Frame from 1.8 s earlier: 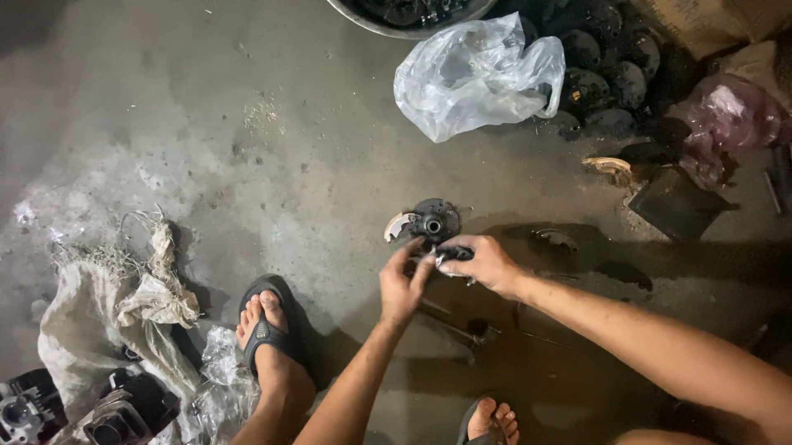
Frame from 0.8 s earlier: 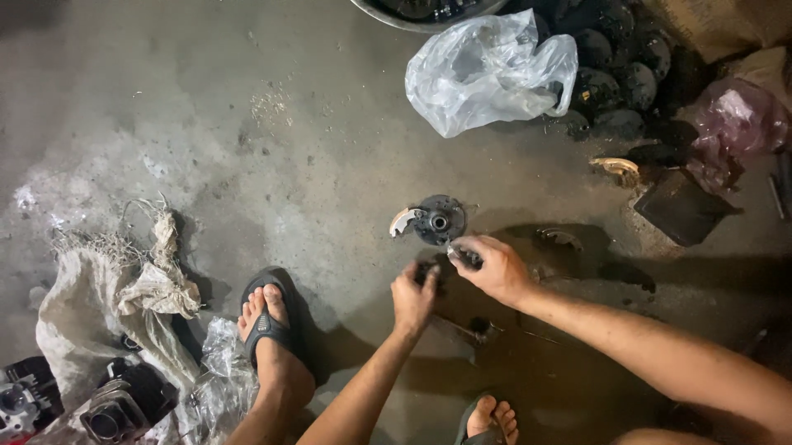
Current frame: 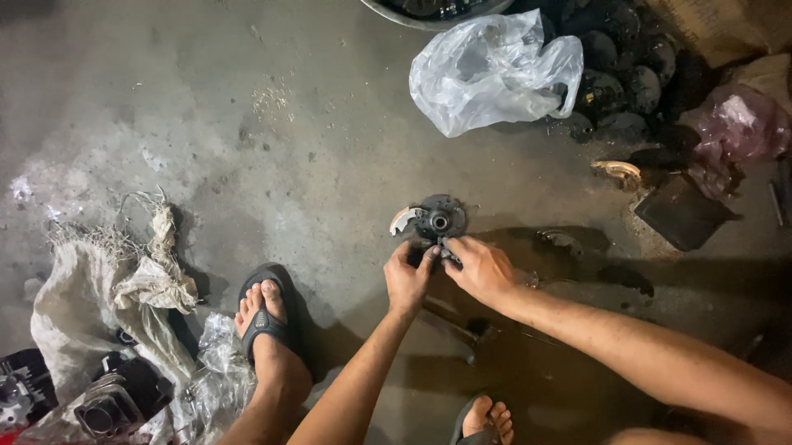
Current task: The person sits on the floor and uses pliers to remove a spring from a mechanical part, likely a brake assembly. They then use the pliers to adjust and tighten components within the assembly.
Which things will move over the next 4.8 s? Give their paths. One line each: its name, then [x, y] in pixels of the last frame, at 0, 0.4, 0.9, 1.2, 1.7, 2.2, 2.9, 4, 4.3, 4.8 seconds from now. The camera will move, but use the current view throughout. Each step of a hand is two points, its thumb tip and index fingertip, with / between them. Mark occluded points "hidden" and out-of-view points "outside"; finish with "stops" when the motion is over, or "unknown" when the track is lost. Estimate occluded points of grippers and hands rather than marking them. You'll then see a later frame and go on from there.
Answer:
curved metal clutch shoe: [476, 240] [478, 230] [468, 203] [473, 195] [469, 210] [467, 215] [460, 204] [476, 217] stops
left hand: [435, 248]/[426, 245] [431, 247]/[420, 243] [429, 248]/[420, 246] [429, 249]/[423, 246] [430, 252]/[423, 247] [430, 252]/[423, 247] [439, 249]/[423, 237] [437, 254]/[429, 248] [483, 316]/[485, 299] [506, 367]/[504, 358]
right hand: [447, 263]/[449, 241] [463, 236]/[467, 222] [479, 192]/[480, 179] [475, 194]/[469, 177] [467, 221]/[465, 196] [479, 225]/[462, 214] [472, 228]/[456, 200] [538, 220]/[540, 193] [644, 294]/[651, 280] [658, 365]/[675, 363]

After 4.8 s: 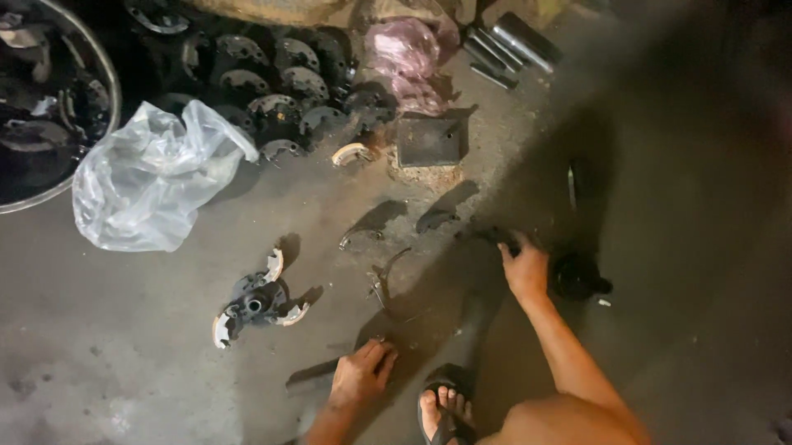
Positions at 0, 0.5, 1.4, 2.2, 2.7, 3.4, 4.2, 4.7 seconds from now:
small dark clutch fittings: [501, 240] [496, 241] [422, 273] [331, 286] stops
left hand: [396, 356]/[391, 349] [397, 353]/[393, 346] [398, 359]/[395, 355] [391, 351]/[385, 347] [390, 347]/[385, 346] [392, 349]/[384, 345] [389, 356]/[381, 335] [392, 350]/[386, 348]
right hand: [502, 243]/[511, 231] [490, 247]/[500, 225] [418, 282]/[419, 261] [503, 234]/[507, 231] [482, 250]/[480, 242] [468, 258]/[474, 246] [364, 304]/[354, 291] [473, 257]/[478, 250]

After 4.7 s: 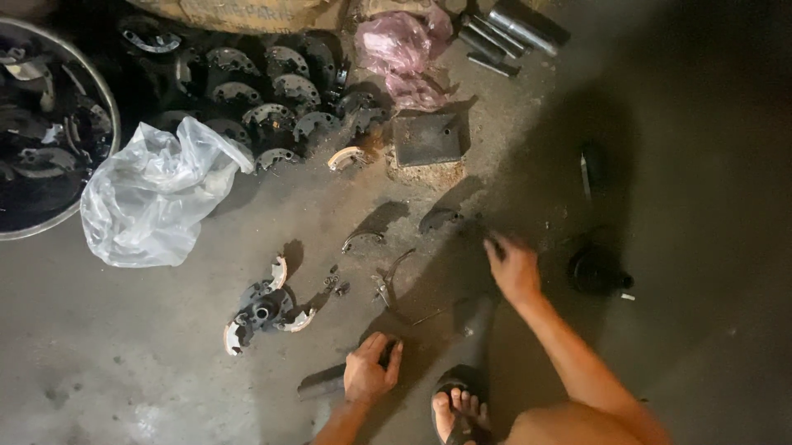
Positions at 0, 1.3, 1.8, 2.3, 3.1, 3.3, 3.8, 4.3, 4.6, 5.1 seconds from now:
small dark clutch fittings: [335, 283] [335, 283] [335, 283] [335, 283] [335, 283] [335, 283] [335, 283] [335, 283] [324, 292] [290, 299]
left hand: [398, 344]/[393, 342] [399, 341]/[392, 342] [400, 342]/[392, 343] [397, 346]/[391, 343] [324, 352]/[325, 349] [302, 353]/[303, 352] [279, 361]/[279, 359] [282, 359]/[281, 360] stops
right hand: [480, 249]/[486, 242] [485, 222]/[484, 210] [465, 241]/[461, 234] [409, 272]/[410, 265] [350, 289]/[345, 276] [334, 289]/[327, 270] [328, 277]/[324, 267] [326, 282]/[318, 271] [309, 296]/[308, 286] [274, 313]/[274, 301]

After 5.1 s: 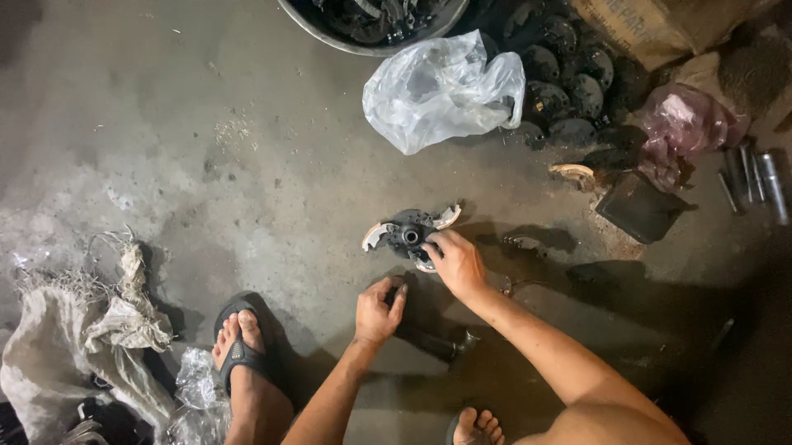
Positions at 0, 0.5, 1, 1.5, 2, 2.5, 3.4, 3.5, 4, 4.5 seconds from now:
small dark clutch fittings: [432, 246] [454, 256] [476, 266] [469, 270] [477, 293] [459, 287] [474, 278] [474, 278] [466, 272] hidden
left hand: [404, 288]/[397, 286] [401, 287]/[397, 284] [403, 291]/[401, 287] [404, 287]/[400, 283] [443, 294]/[438, 287] [455, 293]/[456, 285] [394, 248]/[396, 240] [395, 246]/[398, 241] [392, 249]/[395, 234] [380, 276]/[374, 263]
right hand: [424, 248]/[430, 238] [432, 249]/[435, 235] [478, 266]/[481, 257] [468, 275]/[474, 261] [465, 292]/[471, 281] [462, 291]/[465, 280] [459, 278]/[463, 266] [458, 278]/[461, 266] [454, 267]/[459, 255] [411, 222]/[413, 216]

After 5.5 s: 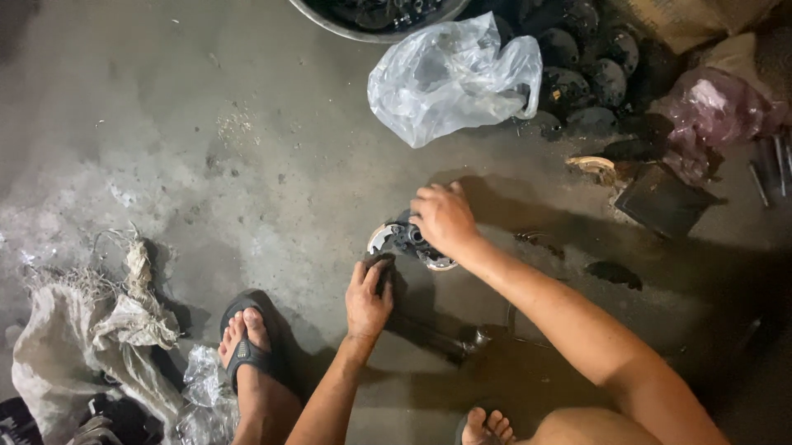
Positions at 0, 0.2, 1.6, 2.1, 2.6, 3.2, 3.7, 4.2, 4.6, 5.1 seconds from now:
small dark clutch fittings: hidden hidden [479, 257] [483, 267] [512, 269] [498, 248] hidden hidden hidden hidden
left hand: [388, 276]/[388, 257] [389, 275]/[389, 256] [387, 273]/[389, 260] [388, 273]/[389, 261] [475, 280]/[479, 268] [470, 277]/[475, 263] [455, 291]/[457, 273] [421, 245]/[417, 239] [418, 253]/[415, 243] [412, 259]/[423, 242]
right hand: [410, 223]/[416, 214] [422, 230]/[428, 222] [480, 265]/[484, 252] [476, 267]/[484, 261] [510, 268]/[516, 259] [500, 245]/[503, 240] [433, 208]/[437, 203] [441, 215]/[440, 202] [436, 219]/[436, 207] [445, 222]/[447, 196]

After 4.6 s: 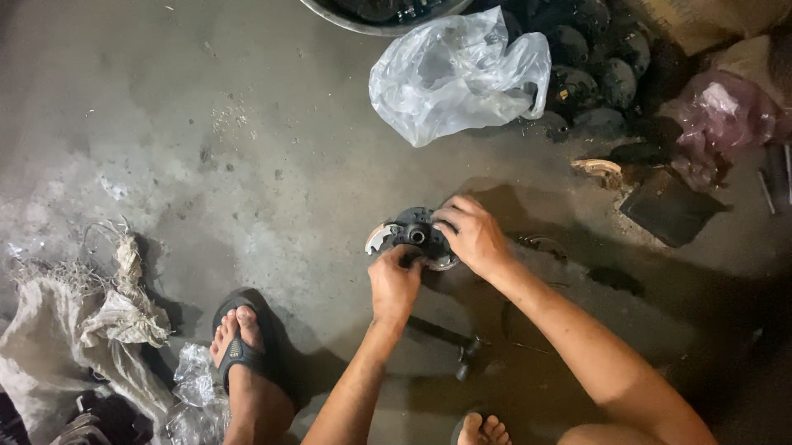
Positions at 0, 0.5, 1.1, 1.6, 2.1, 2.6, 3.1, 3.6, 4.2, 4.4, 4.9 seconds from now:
curved metal clutch shoe: [377, 236] [377, 236] [377, 236] [377, 236] [377, 236] [391, 231] [396, 242] stops
curved metal clutch shoe: [444, 220] [448, 216] [459, 209] stops
small dark clutch fittings: hidden hidden [487, 271] [492, 266] [473, 296] [496, 284] [497, 285] [487, 293] [462, 295] [458, 291] [451, 285]
left hand: [418, 259]/[414, 250] [412, 266]/[423, 249] [441, 308]/[443, 297] [446, 304]/[448, 292] [467, 299]/[465, 290] [398, 230]/[395, 222] [398, 224]/[389, 212] [419, 250]/[410, 233] [456, 290]/[453, 286] [453, 290]/[453, 288] [446, 284]/[450, 281]
right hand: [437, 225]/[437, 214] [446, 229]/[448, 203] [476, 279]/[484, 266] [483, 266]/[489, 259] [481, 298]/[477, 290] [499, 282]/[493, 276] [500, 281]/[496, 276] [486, 290]/[483, 273] [471, 291]/[465, 280] [466, 291]/[464, 281] [460, 284]/[459, 277]

